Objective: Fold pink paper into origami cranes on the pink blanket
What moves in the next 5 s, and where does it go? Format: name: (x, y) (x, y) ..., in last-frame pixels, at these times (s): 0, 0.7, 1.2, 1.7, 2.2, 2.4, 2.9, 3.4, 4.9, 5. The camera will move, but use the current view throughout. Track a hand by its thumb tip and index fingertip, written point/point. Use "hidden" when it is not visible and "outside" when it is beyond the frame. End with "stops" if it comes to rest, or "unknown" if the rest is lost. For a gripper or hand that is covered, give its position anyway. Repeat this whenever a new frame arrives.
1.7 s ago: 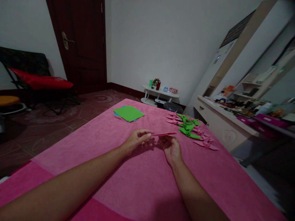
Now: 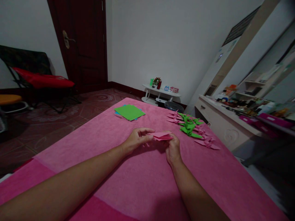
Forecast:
folded pink origami paper: (161, 136) (155, 134) (155, 141) (159, 143) (156, 160) (156, 160) (161, 166) stops
left hand: (154, 137)/(155, 132) (151, 133)/(153, 129) (151, 142)/(155, 138) (151, 144)/(153, 145) (140, 177)/(151, 169) (139, 172)/(148, 170) (143, 177)/(155, 178) (148, 182)/(160, 182) (150, 181)/(160, 184) (151, 182)/(160, 184)
right hand: (164, 136)/(163, 134) (166, 134)/(165, 129) (158, 139)/(155, 139) (164, 144)/(158, 144) (167, 169)/(158, 167) (166, 170)/(161, 171) (175, 171)/(170, 176) (170, 170)/(168, 173) (166, 166)/(168, 169) (166, 165)/(168, 169)

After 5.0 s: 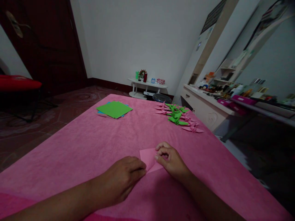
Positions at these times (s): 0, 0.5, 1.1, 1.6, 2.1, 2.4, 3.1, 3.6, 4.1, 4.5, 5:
folded pink origami paper: (149, 160) (149, 160) (149, 160) (149, 159) (151, 160) (151, 160) (151, 160) (151, 160) (154, 160) stops
left hand: (141, 178)/(150, 177) (139, 178)/(148, 178) (139, 177)/(149, 176) (148, 191)/(151, 175) (148, 190)/(149, 177) (148, 188)/(151, 179) (146, 187)/(152, 178) (147, 185)/(152, 179) unknown
right hand: (156, 157)/(158, 161) (156, 157)/(158, 160) (156, 158)/(158, 160) (155, 157)/(158, 161) (158, 160)/(160, 163) (157, 157)/(161, 162) (158, 156)/(161, 161) (158, 156)/(161, 161) (159, 152)/(162, 157) (158, 156)/(159, 159) (158, 158)/(158, 147)

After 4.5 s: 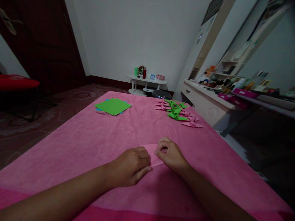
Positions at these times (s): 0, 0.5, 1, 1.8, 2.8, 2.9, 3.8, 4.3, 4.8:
folded pink origami paper: (153, 155) (154, 156) (153, 157) (148, 139) (147, 140) (147, 141) (144, 147) (147, 148) (147, 148)
left hand: (152, 170)/(151, 172) (150, 162)/(153, 166) (150, 165)/(152, 142) (148, 146)/(146, 133) (146, 152)/(146, 134) (146, 154)/(147, 133) (138, 154)/(138, 152) (144, 160)/(147, 148) (141, 154)/(146, 152)
right hand: (157, 151)/(158, 154) (157, 153)/(157, 143) (156, 153)/(158, 149) (156, 151)/(147, 144) (152, 148)/(149, 137) (152, 149)/(149, 136) (153, 151)/(148, 140) (155, 150)/(148, 140) (156, 150)/(148, 141)

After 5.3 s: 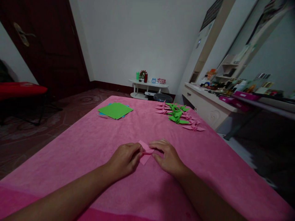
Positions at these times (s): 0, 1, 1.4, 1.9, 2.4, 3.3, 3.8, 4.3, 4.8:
left hand: (141, 154)/(143, 156) (143, 156)/(143, 159) (142, 155)/(140, 161) (142, 155)/(141, 160) (132, 148)/(136, 146) (141, 153)/(139, 158) (139, 152)/(138, 158) stops
right hand: (155, 154)/(148, 149) (154, 151)/(151, 152) (153, 151)/(152, 153) (148, 152)/(148, 153) (147, 153)/(146, 154) (148, 155)/(148, 154) (152, 152)/(151, 153) (153, 150)/(152, 152) (153, 150)/(152, 152)

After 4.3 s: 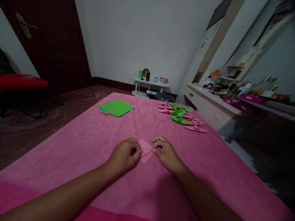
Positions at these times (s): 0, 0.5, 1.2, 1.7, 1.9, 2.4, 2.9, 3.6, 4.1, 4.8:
folded pink origami paper: (146, 151) (145, 150) (146, 151) (145, 151) (145, 151) (150, 142) (156, 145) (154, 147) (153, 152) (150, 138)
left hand: (140, 151)/(139, 156) (140, 152)/(139, 156) (140, 151)/(138, 155) (140, 152)/(141, 140) (140, 152)/(140, 143) (149, 138)/(145, 128) (156, 144)/(154, 141) (156, 142)/(154, 146) (155, 147)/(152, 151) (150, 137)/(148, 141)
right hand: (155, 149)/(154, 152) (155, 149)/(153, 151) (155, 149)/(153, 152) (155, 149)/(154, 151) (156, 150)/(152, 142) (153, 151)/(152, 148) (159, 141)/(160, 144) (157, 143)/(159, 147) (156, 146)/(158, 151) (159, 141)/(159, 147)

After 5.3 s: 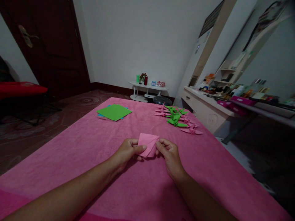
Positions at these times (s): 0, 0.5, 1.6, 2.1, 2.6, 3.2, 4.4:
folded pink origami paper: (148, 145) (149, 148) (151, 154) (151, 154) (143, 145) (141, 128) (143, 126)
left hand: (149, 146)/(151, 148) (151, 152)/(149, 155) (153, 159)/(152, 159) (152, 157)/(153, 157) (143, 141)/(140, 142) (141, 123)/(138, 125) (145, 129)/(140, 131)
right hand: (157, 142)/(155, 147) (157, 143)/(157, 149) (160, 144)/(161, 152) unknown

